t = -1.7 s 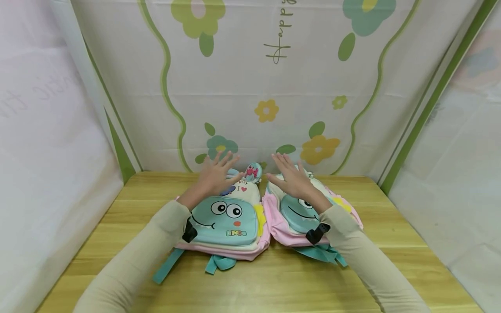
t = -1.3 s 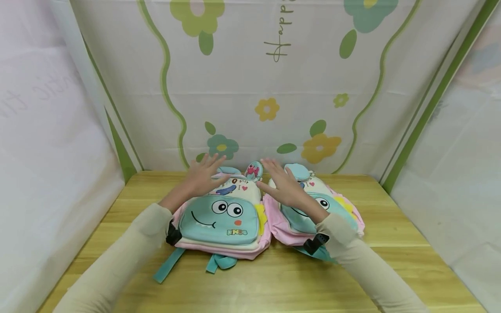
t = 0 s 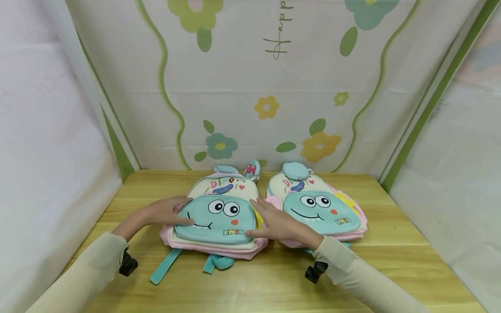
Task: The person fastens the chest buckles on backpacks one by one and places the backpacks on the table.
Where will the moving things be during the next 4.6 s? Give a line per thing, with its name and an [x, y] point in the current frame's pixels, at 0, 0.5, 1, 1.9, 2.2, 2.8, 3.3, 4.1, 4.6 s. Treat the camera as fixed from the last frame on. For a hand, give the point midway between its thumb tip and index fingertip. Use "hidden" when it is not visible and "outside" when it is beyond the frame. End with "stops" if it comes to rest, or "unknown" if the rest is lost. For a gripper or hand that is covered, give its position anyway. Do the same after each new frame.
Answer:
pink and teal dinosaur backpack: [218, 216] [215, 215] [212, 212] [214, 212] [214, 212] [231, 207] [237, 204] [238, 201] [241, 197]
left hand: [190, 211] [183, 211] [175, 214] [180, 215] [182, 217] [200, 220] [207, 219] [211, 219] [222, 219]
right hand: [248, 218] [251, 227] [251, 224] [249, 222] [250, 220] [259, 184] [264, 176] [255, 169] [242, 158]

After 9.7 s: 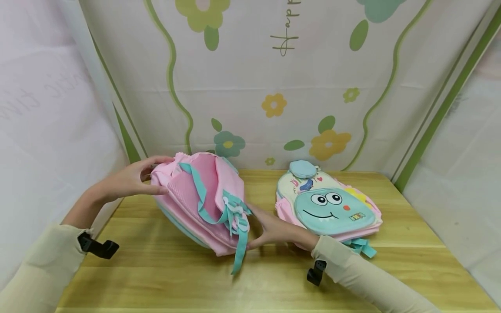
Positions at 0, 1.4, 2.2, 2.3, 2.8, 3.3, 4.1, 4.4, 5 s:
pink and teal dinosaur backpack: [202, 201] [206, 209] [216, 211] [218, 211] [224, 210] stops
left hand: [168, 176] [162, 200] [169, 217] [170, 218] [179, 223] [178, 222] [221, 198] [236, 203] [241, 216]
right hand: [239, 225] [244, 226] [254, 222] [256, 221] stops

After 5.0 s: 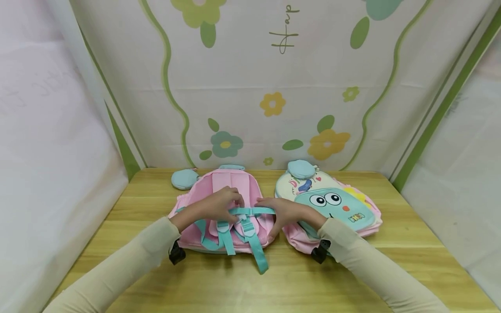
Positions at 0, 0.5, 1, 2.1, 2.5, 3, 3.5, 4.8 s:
left hand: [239, 218] [240, 216] [240, 216] [246, 219] [249, 218] [247, 217] [240, 214] [229, 207]

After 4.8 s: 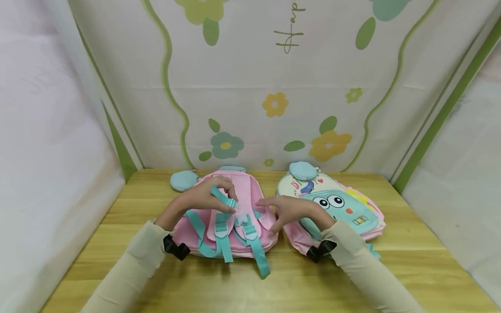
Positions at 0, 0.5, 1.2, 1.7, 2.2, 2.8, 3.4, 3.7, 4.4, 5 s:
left hand: [232, 211] [234, 210] [233, 207] [233, 207] [232, 207] [225, 205] stops
right hand: [261, 221] [248, 211] [240, 209] [242, 217] [243, 222] [229, 223] [229, 227] [230, 227] [233, 220] [234, 215]

